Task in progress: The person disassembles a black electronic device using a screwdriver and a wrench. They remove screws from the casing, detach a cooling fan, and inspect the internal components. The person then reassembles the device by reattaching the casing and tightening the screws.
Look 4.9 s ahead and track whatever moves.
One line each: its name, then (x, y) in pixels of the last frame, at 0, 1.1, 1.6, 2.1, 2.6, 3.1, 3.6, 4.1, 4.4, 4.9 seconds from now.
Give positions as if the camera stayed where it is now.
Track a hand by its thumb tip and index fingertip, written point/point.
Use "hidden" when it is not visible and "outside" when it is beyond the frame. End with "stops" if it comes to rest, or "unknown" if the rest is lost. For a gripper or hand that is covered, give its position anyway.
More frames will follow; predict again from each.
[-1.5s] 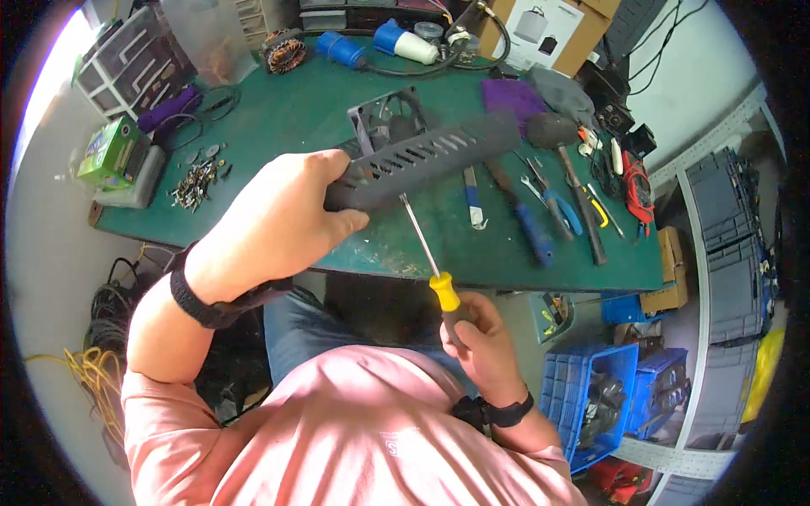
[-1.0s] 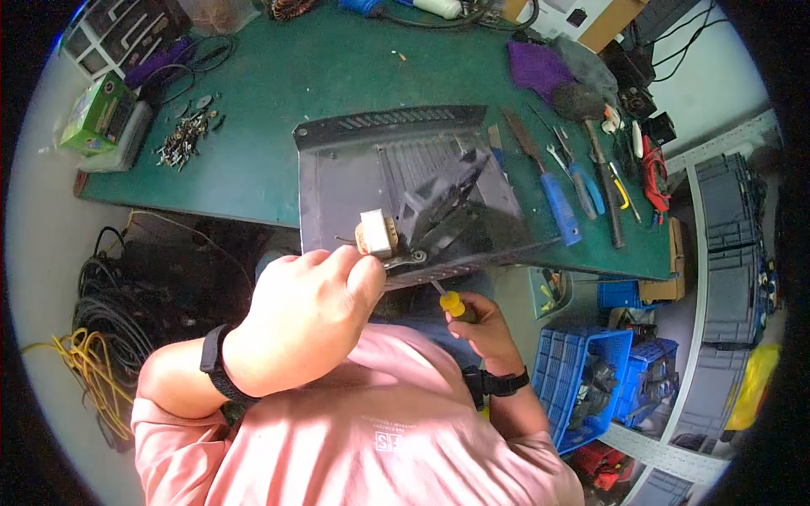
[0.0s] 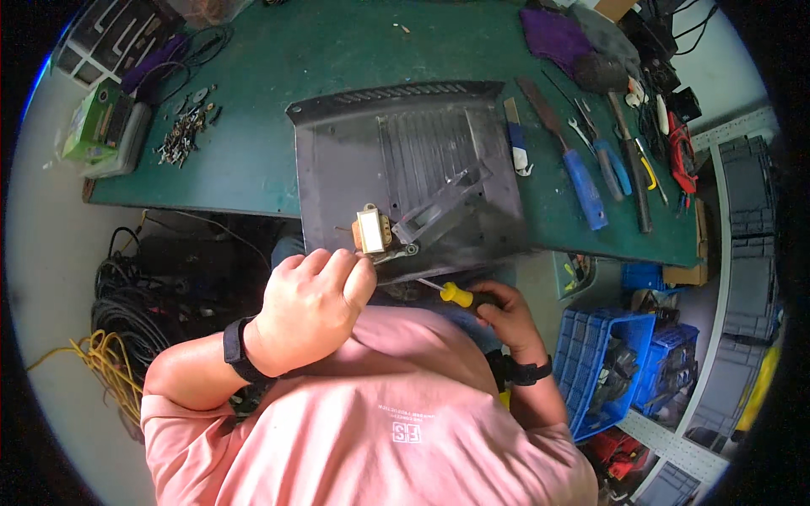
black metal device casing: (408, 180) (418, 52) (417, 55) (415, 54) (397, 45) (396, 43) (389, 39) (380, 34) (382, 34) (388, 33)
yellow and black screwdriver: (456, 295) (495, 213) (490, 206) (499, 213) (534, 191) (542, 166) (552, 145) (516, 115) (521, 116) (532, 128)
left hand: (354, 288)/(356, 271) (333, 71)/(311, 63) (350, 70)/(332, 60) (349, 62)/(329, 59) (338, 44)/(328, 44) (333, 42)/(323, 42) (335, 33)/(322, 38) (323, 20)/(311, 32) (328, 16)/(315, 29) (343, 20)/(316, 36)
right hand: (474, 310)/(468, 290) (509, 275)/(522, 238) (501, 268)/(520, 231) (514, 291)/(537, 247) (540, 260)/(607, 232) (566, 256)/(622, 208) (598, 219)/(633, 169) (564, 182)/(588, 146) (565, 183)/(600, 143) (559, 197)/(624, 153)

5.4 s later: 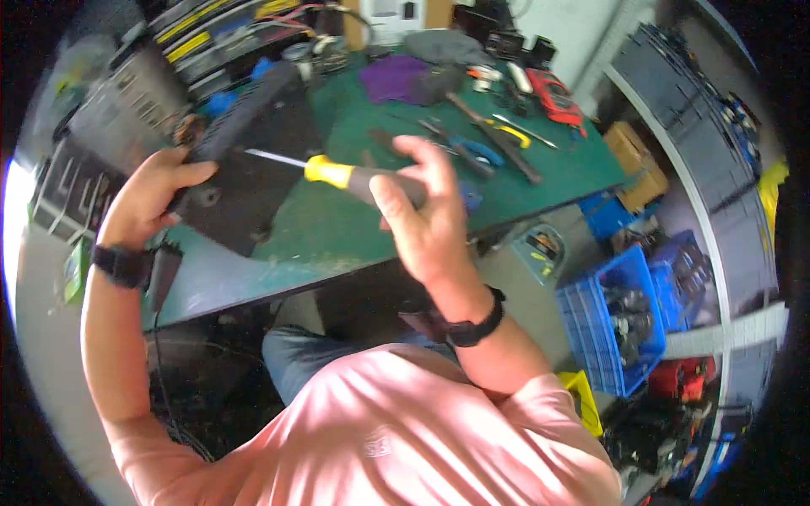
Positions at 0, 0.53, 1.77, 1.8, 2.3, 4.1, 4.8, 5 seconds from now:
black metal device casing: (251, 158) (252, 156) (250, 153) (248, 155) (250, 155) (250, 154) (301, 209) (299, 214)
yellow and black screwdriver: (329, 171) (334, 173) (335, 169) (334, 169) (345, 158) (508, 118) (527, 129) (526, 133)
left hand: (209, 166)/(213, 169) (209, 161)/(210, 166) (206, 162)/(208, 166) (206, 164)/(207, 168) (214, 160)/(213, 167) (212, 169)/(211, 174) (327, 288)/(312, 278) (330, 291)/(315, 282)
right hand: (370, 187)/(395, 151) (383, 187)/(396, 159) (377, 180)/(391, 149) (378, 181)/(392, 148) (401, 154)/(403, 143) (531, 139)/(541, 131) (543, 145)/(553, 134) (543, 140)/(554, 126)

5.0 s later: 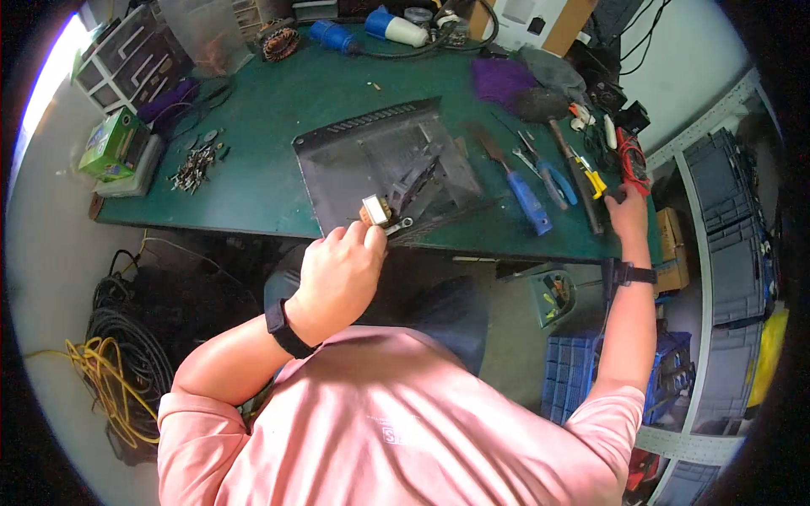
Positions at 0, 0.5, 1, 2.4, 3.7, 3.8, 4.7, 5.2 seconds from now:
black metal device casing: (386, 171) (379, 172) (371, 175) (371, 175) (370, 183) (371, 181) (383, 180) (387, 177)
small silver wrench: (397, 228) (403, 238) (362, 232) (307, 144) hidden hidden hidden hidden
black square cooling fan: (416, 185) (425, 186) (420, 187) (420, 187) (420, 187) (418, 193) (435, 173) (517, 125)
left hand: (380, 259)/(369, 244) (390, 259)/(368, 238) (360, 254)/(331, 245) (283, 163)/(271, 164) (364, 274)/(365, 245) (365, 271)/(366, 248) (369, 268)/(366, 259) (369, 270)/(370, 248)
right hand: (610, 195)/(623, 187) (535, 229)/(543, 204) (469, 244)/(471, 211) (413, 166)/(425, 119) (444, 194)/(411, 153) (433, 188)/(418, 173) (451, 163)/(447, 153) (525, 116)/(532, 98)

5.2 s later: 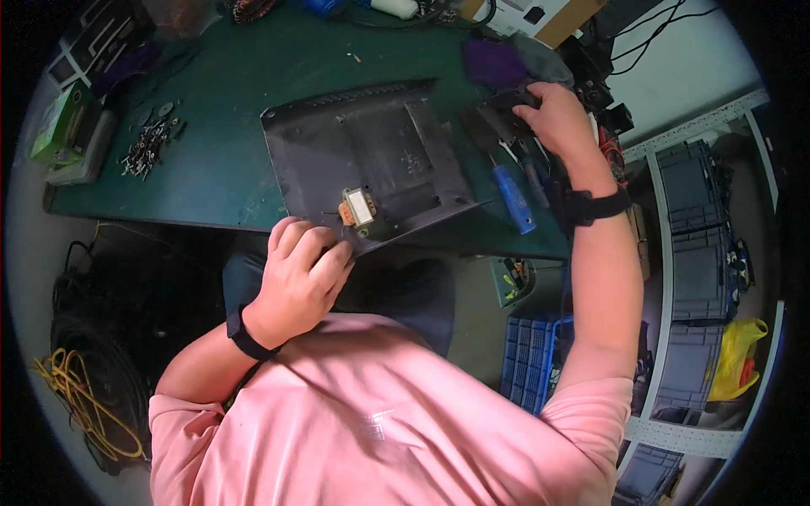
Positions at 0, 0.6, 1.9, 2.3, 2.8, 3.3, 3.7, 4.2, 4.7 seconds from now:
black metal device casing: (367, 162) (367, 160) (352, 136) (363, 61) (332, 62) (328, 63) (331, 70) (333, 55) (326, 75)
left hand: (345, 266)/(349, 246) (332, 262)/(339, 233) (300, 194)/(272, 130) (291, 55)/(285, 28) (299, 31)/(292, 17) (307, 23)/(304, 15) (304, 30)/(297, 25) (290, 8)/(291, 17) (262, 31)/(272, 41)
right hand: (520, 109)/(529, 91) (512, 109)/(520, 91) (446, 124)/(456, 114) (423, 4)/(439, 5) (350, 41)/(365, 29) (361, 25)/(370, 18) (364, 15)/(371, 14) (398, 58)/(399, 50) (428, 104)/(427, 102)

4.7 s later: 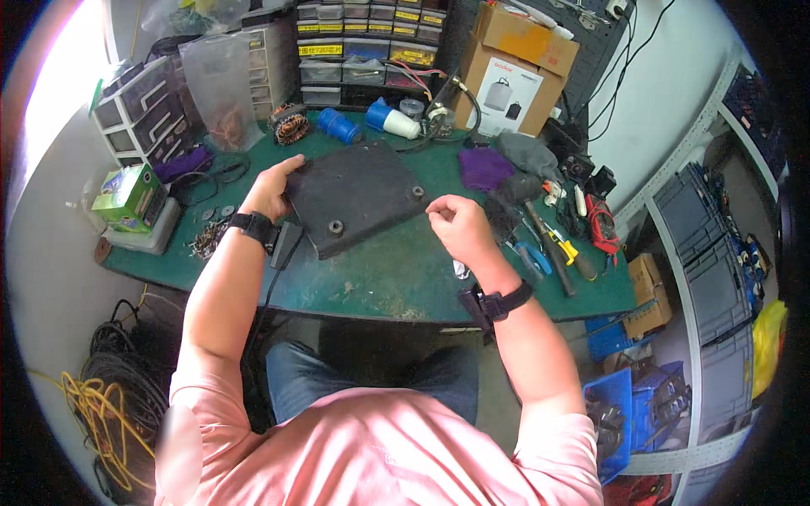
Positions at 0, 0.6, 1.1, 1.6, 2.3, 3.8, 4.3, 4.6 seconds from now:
black square cooling fan: (501, 216) (501, 216) (501, 216) (498, 217) (551, 240) (473, 320) stops
left hand: (301, 157)/(309, 165) (244, 211)/(249, 208) (222, 273)/(216, 266) (247, 258)/(238, 251) (239, 257)/(231, 250) (428, 297)/(440, 301) (424, 301)/(437, 304) (432, 309)/(444, 308)
right hand: (432, 215)/(430, 213) (305, 211)/(305, 210) (295, 221)/(293, 209) (501, 221)/(514, 213) (565, 247)/(562, 260) (504, 336)/(496, 318) (501, 332)/(494, 312) (501, 329)/(496, 312)

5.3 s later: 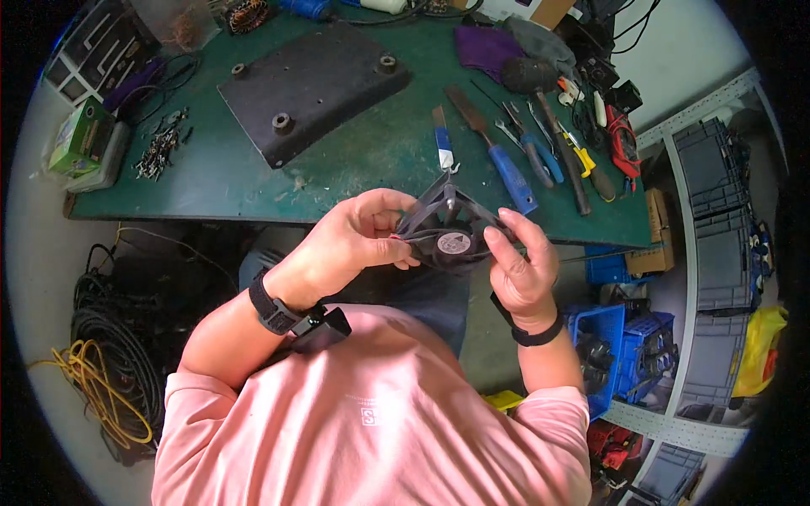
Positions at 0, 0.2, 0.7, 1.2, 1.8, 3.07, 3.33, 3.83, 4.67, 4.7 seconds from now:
black square cooling fan: (452, 230) (446, 222) (441, 233) (440, 253) (439, 226) (441, 213) (453, 232) (517, 323) hidden hidden
left hand: (409, 246)/(422, 213) (402, 250)/(412, 207) (397, 251)/(414, 202) (394, 216)/(414, 227) (413, 244)/(414, 201) (403, 240)/(406, 205) (413, 247)/(422, 216) (422, 257)/(428, 231) (286, 198)/(286, 182) (273, 193)/(272, 177)
right hand: (495, 241)/(482, 230) (495, 246)/(488, 232) (461, 258)/(465, 227) (463, 278)/(454, 253) (454, 279)/(467, 220) (480, 232)/(510, 198) (494, 239)/(491, 232) (522, 324)/(524, 330) (557, 336)/(555, 336) (561, 329)/(559, 328)

